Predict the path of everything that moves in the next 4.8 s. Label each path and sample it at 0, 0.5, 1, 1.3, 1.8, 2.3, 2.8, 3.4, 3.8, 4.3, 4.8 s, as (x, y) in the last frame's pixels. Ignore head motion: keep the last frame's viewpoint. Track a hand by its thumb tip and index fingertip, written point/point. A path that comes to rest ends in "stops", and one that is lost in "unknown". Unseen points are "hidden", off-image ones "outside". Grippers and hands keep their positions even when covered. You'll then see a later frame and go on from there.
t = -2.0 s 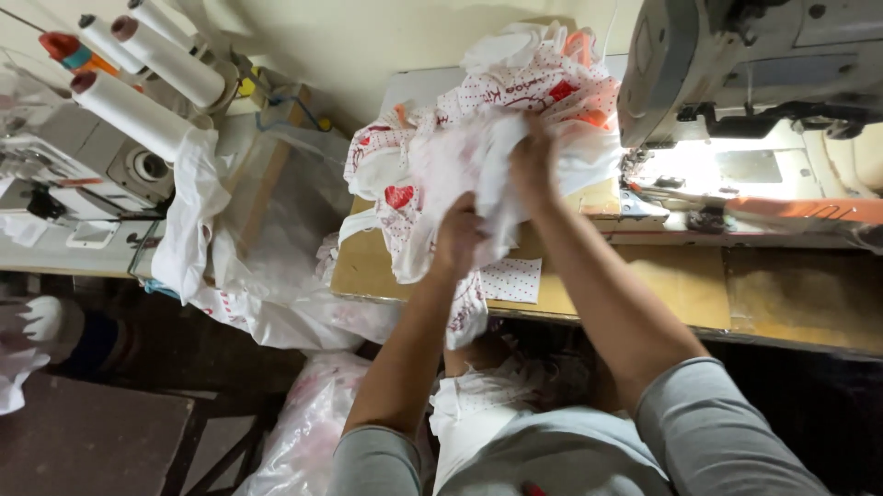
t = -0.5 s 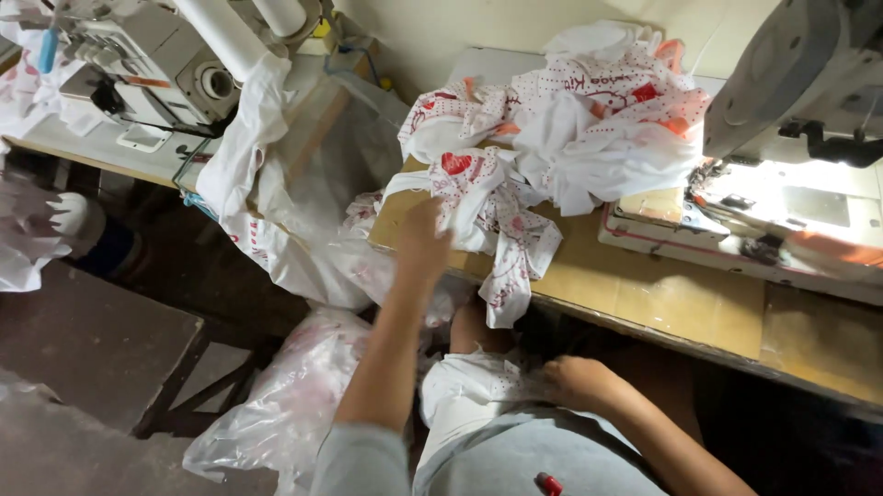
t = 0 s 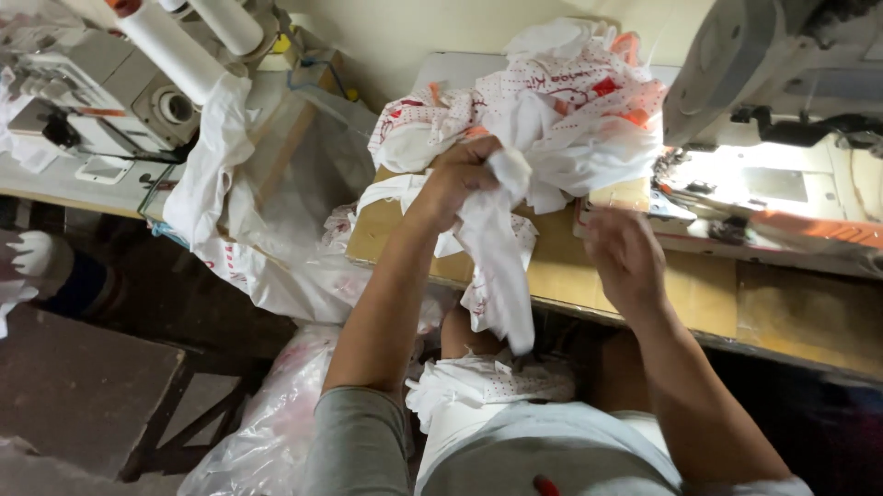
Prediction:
white garment piece with red dots and cartoon print: (494, 241) (500, 207) (511, 269) (513, 289) (508, 291) (468, 369) (508, 356) (496, 374) stops
white garment piece with red dots and cartoon print: (448, 234) (448, 234) (448, 234) (448, 234) (448, 234) (448, 234) (448, 234) (479, 226) (500, 265) (396, 359) (393, 359)
left hand: (488, 189)/(505, 167) (433, 161)/(443, 155) (511, 262)/(517, 253) (530, 300)/(538, 290) (506, 303)/(511, 293) (332, 367)/(329, 352) (283, 389)/(267, 389) (452, 225)/(441, 213) (486, 301)/(484, 310) (414, 446)/(409, 441) (368, 474)/(384, 475)
right hand: (578, 241)/(587, 228) (555, 179)/(554, 172) (534, 274)/(538, 258) (536, 281)/(542, 265) (549, 290)/(548, 284) (622, 323)/(620, 322) (745, 339)/(740, 347) (614, 350)/(611, 337) (520, 238)/(523, 203) (516, 275)/(509, 263) (450, 342)/(440, 326)

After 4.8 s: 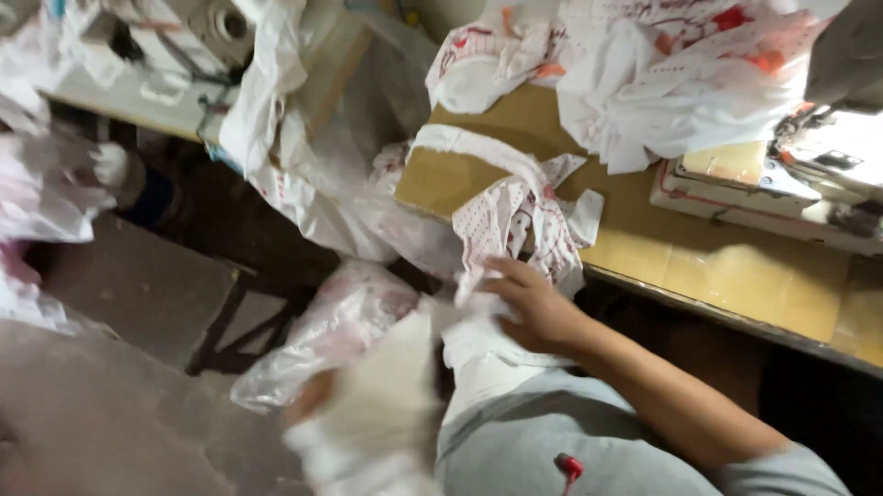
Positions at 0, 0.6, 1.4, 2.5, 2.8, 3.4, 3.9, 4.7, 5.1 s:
white garment piece with red dots and cartoon print: (435, 331) (456, 376) (455, 198) (578, 207) (657, 230) (741, 245) (805, 231) (855, 206) (854, 228)
left hand: (399, 436)/(414, 437) (304, 397)/(304, 379) (517, 231)/(513, 223) (507, 201)/(504, 199) (638, 137)/(631, 123) (747, 204)/(775, 172) (763, 197)/(776, 177) (717, 122)/(726, 91) (689, 304)/(716, 300)
right hand: (492, 313)/(484, 296) (574, 355)/(566, 348) (514, 248)/(513, 216) (671, 293)/(671, 262) (659, 315)/(646, 307) (757, 287)/(750, 282) (774, 278)/(772, 295) (759, 240)/(752, 248) (784, 256)/(768, 249)

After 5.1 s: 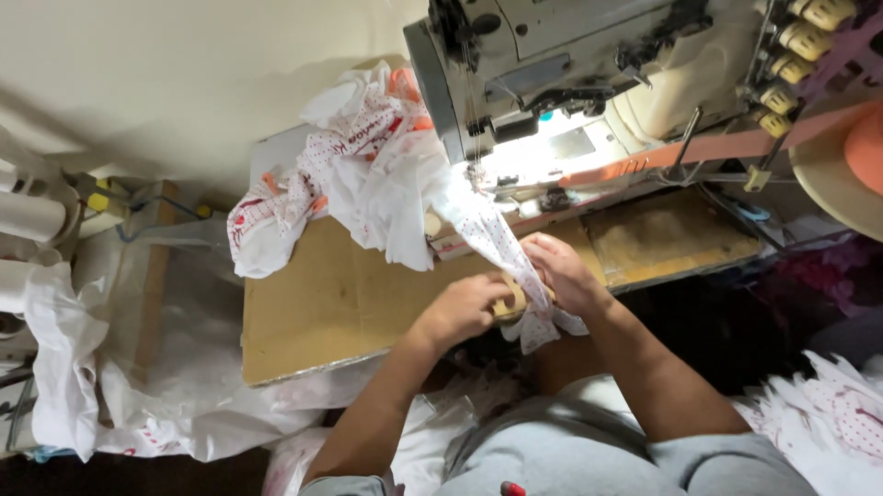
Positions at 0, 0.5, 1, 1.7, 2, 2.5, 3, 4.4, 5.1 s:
white garment piece with red dots and cartoon print: (490, 237) (481, 239) (484, 252) (489, 262) (480, 275) (452, 214) (451, 199) (487, 270) (449, 269)
left hand: (497, 315)/(510, 300) (489, 294)/(513, 281) (483, 322)/(496, 322) (493, 331)/(499, 320) (453, 297)/(461, 283) (427, 179)/(435, 169) (438, 193)/(448, 174) (437, 301)/(441, 300) (468, 245)/(458, 231)
right hand: (525, 245)/(515, 245) (526, 305)/(534, 295) (509, 294)/(502, 284) (508, 251)/(504, 258) (515, 263)/(510, 272) (499, 237)/(497, 242) (502, 237)/(498, 211) (578, 227)/(550, 215) (473, 300)/(471, 299)

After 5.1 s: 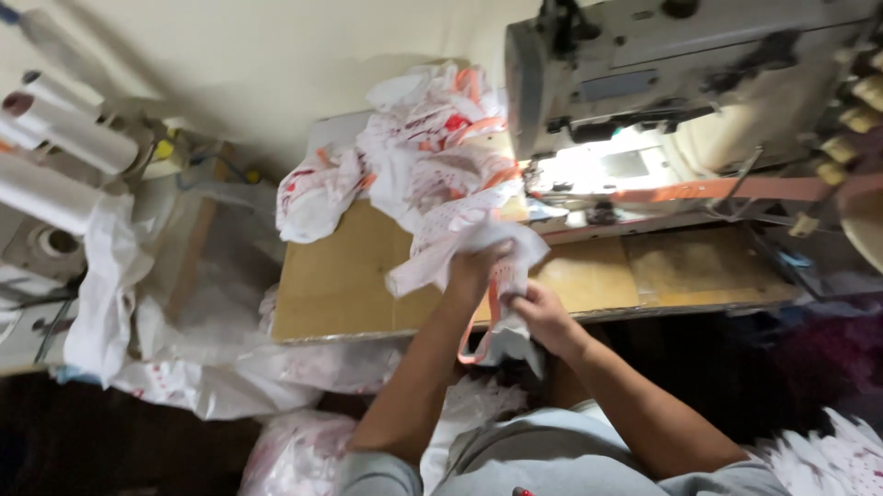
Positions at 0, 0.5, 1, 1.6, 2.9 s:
white garment piece with red dots and cartoon print: (483, 269) (496, 254) (509, 249) (508, 256) (444, 240)
left hand: (506, 248)/(498, 234) (525, 253)/(511, 210) (524, 257)/(520, 231) (491, 180)/(492, 154) (422, 133)/(383, 99)
right hand: (503, 300)/(502, 299) (567, 284)/(566, 285) (569, 276)/(566, 280) (541, 272)/(538, 280) (543, 287)/(535, 272)

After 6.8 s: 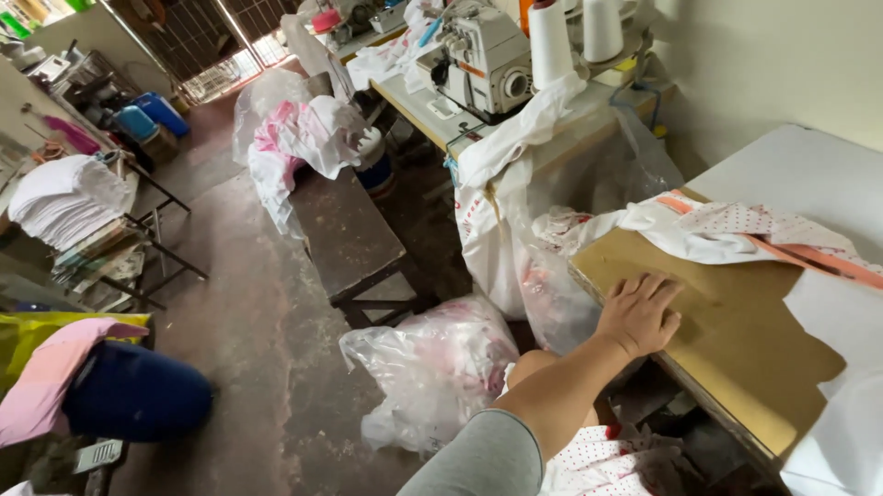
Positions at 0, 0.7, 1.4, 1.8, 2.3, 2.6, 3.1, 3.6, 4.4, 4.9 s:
white garment piece with red dots and cartoon print: hidden (623, 469) outside outside (836, 411) (846, 407) (790, 400) (875, 473) outside outside
left hand: (679, 312)/(682, 287) (681, 310)/(692, 281) (797, 334)/(825, 300) (813, 404)/(842, 380) (784, 287)/(790, 283) (758, 378)/(772, 365) (689, 318)/(696, 320) outside outside outside
right hand: (688, 451)/(683, 444) outside outside outside outside outside (763, 455)/(776, 462) outside outside outside

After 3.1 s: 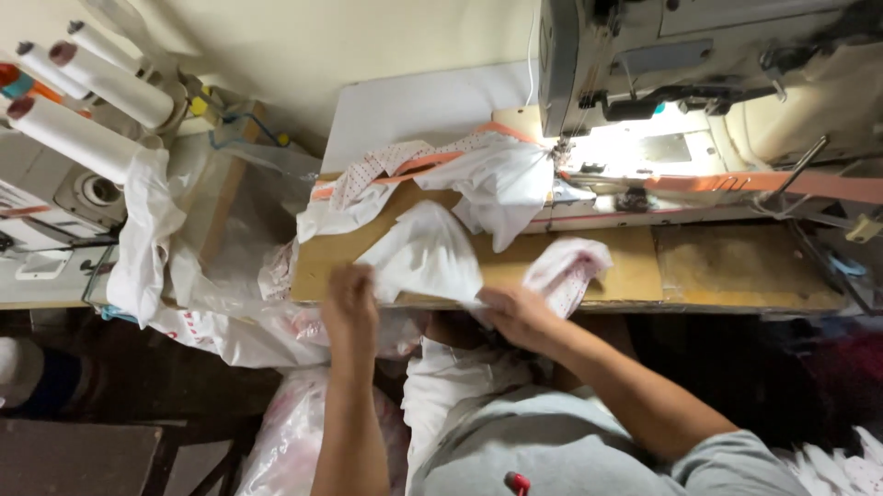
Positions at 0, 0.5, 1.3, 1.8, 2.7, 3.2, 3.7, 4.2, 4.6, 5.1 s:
white garment piece with red dots and cartoon print: (462, 269) (518, 269) (526, 257) (532, 210) (558, 247) (542, 238) (558, 247) (527, 216) (508, 169) (506, 131)
left hand: (373, 276)/(375, 275) (534, 202)/(546, 193) (540, 192)/(536, 165) (506, 197)/(492, 186) (523, 291)/(527, 298) (522, 303)/(528, 304) (525, 306)/(539, 301) (506, 200)/(507, 191) (540, 195)/(543, 181) (516, 136)/(529, 116)
right hand: (486, 309)/(492, 306) (563, 274)/(559, 270) (575, 249)/(572, 258) (578, 257)/(573, 268) (623, 302)/(625, 292) (572, 277)/(576, 262) (573, 228)/(570, 229) (570, 236)/(565, 242) (568, 232)/(565, 230) (561, 204)/(554, 189)

